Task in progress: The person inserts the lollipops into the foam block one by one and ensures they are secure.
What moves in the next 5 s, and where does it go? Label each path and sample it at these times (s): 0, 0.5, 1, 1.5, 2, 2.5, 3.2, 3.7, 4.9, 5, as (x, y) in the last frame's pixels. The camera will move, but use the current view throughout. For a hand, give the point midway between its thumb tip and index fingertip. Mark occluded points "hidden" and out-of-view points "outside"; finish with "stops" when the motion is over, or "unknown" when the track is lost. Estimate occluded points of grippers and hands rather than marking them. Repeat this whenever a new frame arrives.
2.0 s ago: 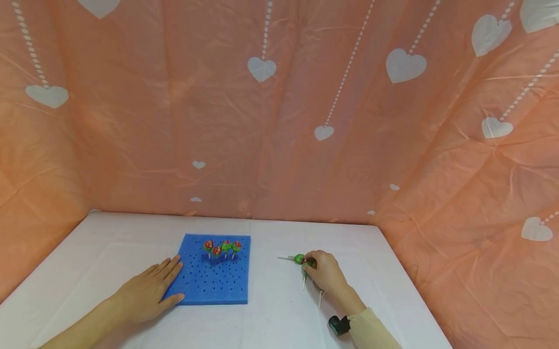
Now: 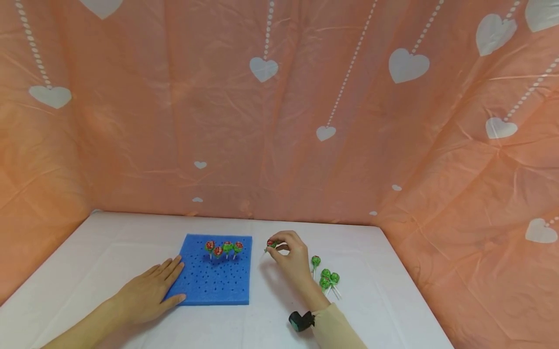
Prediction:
green and red lollipop: (273, 244) (260, 243) (255, 242) (254, 242) (248, 246) stops
right hand: (265, 245) (254, 244) (249, 244) (246, 244) (242, 246) (242, 246) (263, 244) (288, 245) (297, 262) (297, 261)

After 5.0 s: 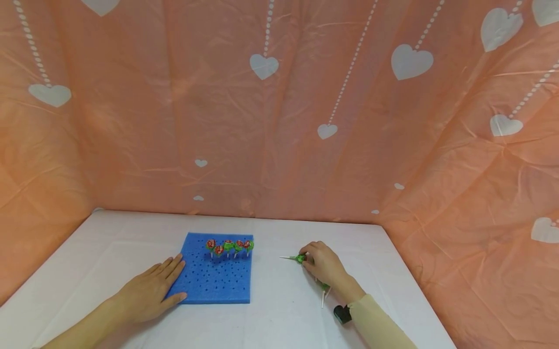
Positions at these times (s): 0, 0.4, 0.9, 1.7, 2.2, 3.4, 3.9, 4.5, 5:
green and red lollipop: (301, 258) (301, 257) (298, 251) (274, 252) (254, 252) (214, 259) (211, 259) (205, 262) (204, 260)
right hand: (299, 260) (297, 258) (293, 251) (268, 248) (249, 253) (208, 260) (203, 261) stops

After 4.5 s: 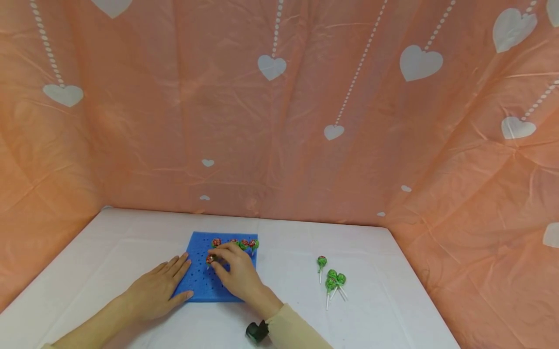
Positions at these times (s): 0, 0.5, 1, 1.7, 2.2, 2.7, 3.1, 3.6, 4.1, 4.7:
right hand: (206, 258) (206, 257) (207, 257) (217, 257) (241, 248) (268, 242) (291, 241) (315, 244) (321, 256) (319, 260)

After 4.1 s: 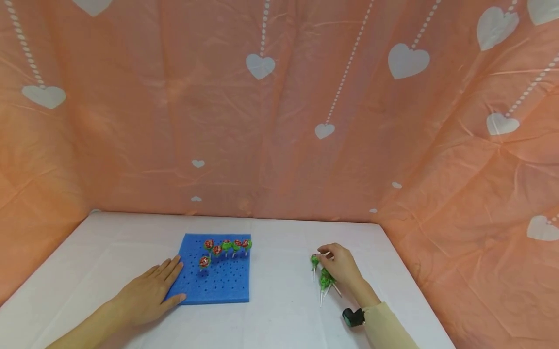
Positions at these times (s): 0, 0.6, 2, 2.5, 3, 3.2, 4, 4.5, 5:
green and red lollipop: (314, 259) (315, 259) (304, 247) (285, 244) (267, 246) (260, 247) (230, 255) (218, 258) (214, 259)
right hand: (314, 254) (312, 258) (299, 246) (281, 244) (263, 247) (255, 248) (225, 257) (214, 260) (209, 261)

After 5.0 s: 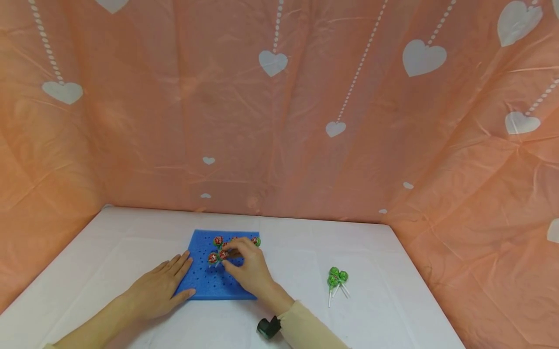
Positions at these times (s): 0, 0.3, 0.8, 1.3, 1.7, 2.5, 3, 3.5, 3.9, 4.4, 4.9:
right hand: (219, 257) (217, 257) (215, 257) (215, 258) (217, 259) (247, 247) (276, 243) (305, 244) (325, 252) (330, 266) (328, 270)

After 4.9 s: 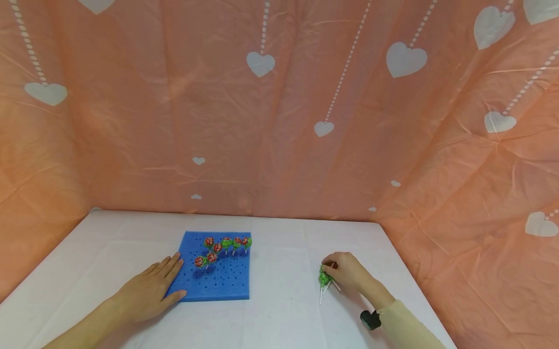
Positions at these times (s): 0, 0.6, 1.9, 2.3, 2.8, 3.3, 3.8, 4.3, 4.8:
green and red lollipop: (327, 268) (327, 266) (294, 254) (280, 252) (263, 250) (244, 252) (230, 253) (224, 255) (224, 256)
right hand: (319, 268) (320, 266) (289, 255) (276, 252) (260, 249) (241, 250) (225, 252) (221, 254) (220, 255)

